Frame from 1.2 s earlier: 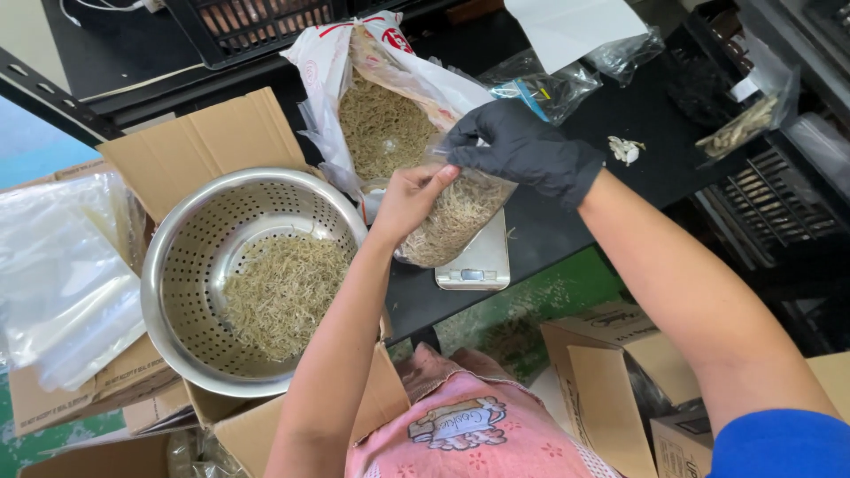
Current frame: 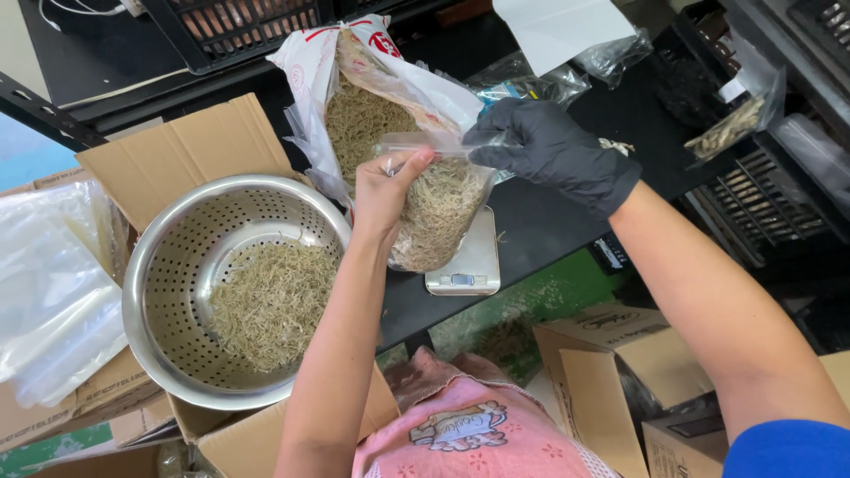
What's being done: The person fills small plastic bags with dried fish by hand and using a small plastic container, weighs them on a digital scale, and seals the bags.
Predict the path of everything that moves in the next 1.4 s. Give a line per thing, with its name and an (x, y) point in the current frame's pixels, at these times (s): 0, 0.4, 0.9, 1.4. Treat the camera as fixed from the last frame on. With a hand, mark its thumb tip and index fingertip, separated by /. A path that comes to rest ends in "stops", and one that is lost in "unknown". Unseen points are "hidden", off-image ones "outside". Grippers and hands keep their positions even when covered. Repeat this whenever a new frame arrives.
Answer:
clear zip bag of dried fish: (436, 206) (435, 197) (426, 203) (421, 217)
left hand: (441, 151)/(434, 151) (427, 137)/(420, 140) (408, 151)/(404, 156) (432, 181)/(415, 179)
right hand: (465, 154)/(468, 139) (471, 141)/(470, 133) (469, 154)/(470, 141) (433, 185)/(433, 171)

